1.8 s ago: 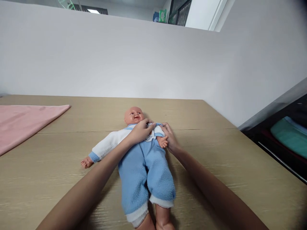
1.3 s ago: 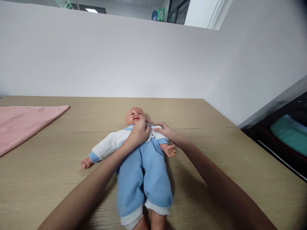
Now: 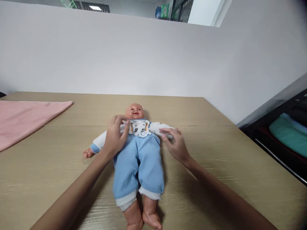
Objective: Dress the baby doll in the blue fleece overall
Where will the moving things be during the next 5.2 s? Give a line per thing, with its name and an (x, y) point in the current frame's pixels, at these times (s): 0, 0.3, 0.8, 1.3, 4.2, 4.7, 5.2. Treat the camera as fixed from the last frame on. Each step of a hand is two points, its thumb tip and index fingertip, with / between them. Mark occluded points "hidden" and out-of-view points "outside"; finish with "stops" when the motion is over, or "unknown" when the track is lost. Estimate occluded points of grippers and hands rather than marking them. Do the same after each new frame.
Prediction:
baby doll: (138, 139) (139, 143) (139, 140) (141, 140) hidden hidden (108, 137)
blue fleece overall: (138, 158) (139, 160) (142, 158) (143, 158) (90, 161) (92, 161) (95, 163)
left hand: (128, 123)/(129, 124) (120, 141)/(118, 144) (119, 140)/(121, 142) (124, 130)/(125, 128) unknown
right hand: (162, 136)/(162, 132) (153, 137)/(155, 139) (154, 135)/(156, 133) (160, 136)/(161, 136) (120, 139)/(123, 141) (127, 137)/(131, 136) (134, 127)/(133, 124)

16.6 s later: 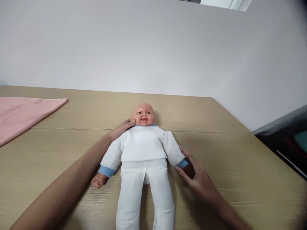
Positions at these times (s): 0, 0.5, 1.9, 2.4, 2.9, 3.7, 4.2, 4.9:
left hand: (137, 119)/(140, 120) (140, 120)/(135, 116) outside outside unknown
right hand: (178, 165)/(178, 149) (181, 167)/(180, 153) outside outside unknown

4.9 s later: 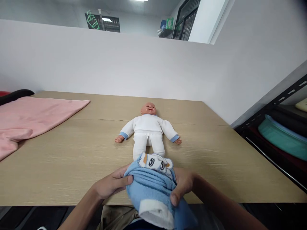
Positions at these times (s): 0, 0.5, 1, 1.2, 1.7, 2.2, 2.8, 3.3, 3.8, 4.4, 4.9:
blue fleece overall: (153, 188) (145, 184) (144, 186) (144, 185) (147, 176) (153, 161) (156, 162) (161, 166) (158, 167) (160, 162) (166, 175)
left hand: (133, 180)/(145, 175) (140, 195)/(144, 183) (136, 184)/(135, 178) (137, 185)/(137, 174) (135, 178)/(136, 165) (137, 159)/(138, 155) (142, 149)/(143, 136) (155, 164)/(159, 158) (156, 160)/(161, 159) (160, 161)/(163, 162) (161, 174)/(164, 162)
right hand: (171, 207)/(146, 195) (144, 200)/(135, 180) (149, 184)/(145, 173) (153, 184)/(144, 167) (154, 178)/(145, 166) (146, 165)/(143, 149) (168, 149)/(163, 151) (172, 166)/(164, 165) (174, 175)/(167, 174) (170, 170)/(168, 160) (175, 187)/(174, 173)

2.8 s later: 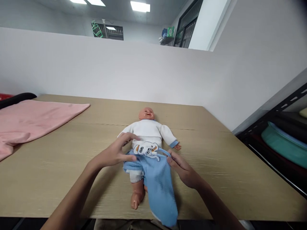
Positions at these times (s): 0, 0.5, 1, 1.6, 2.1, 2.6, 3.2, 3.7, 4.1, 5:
blue fleece overall: (153, 171) (158, 176) (154, 177) (157, 171) (164, 186) (166, 180) (160, 169) (160, 166) (155, 165) (149, 149)
left hand: (138, 157)/(140, 142) (152, 174)/(156, 166) (152, 170)/(158, 167) (156, 171)/(160, 172) (158, 185)/(162, 171) (159, 182)/(170, 165) (161, 174)/(165, 161) (165, 178)/(164, 163) (140, 171)/(136, 165) (140, 128)/(138, 131)
right hand: (166, 157)/(161, 158) (169, 177)/(161, 175) (171, 188)/(164, 185) (167, 180)/(165, 169) (174, 199)/(173, 184) (172, 189)/(175, 177) (172, 177)/(171, 167) (175, 175)/(168, 159) (168, 147)/(167, 150) (158, 129)/(158, 131)

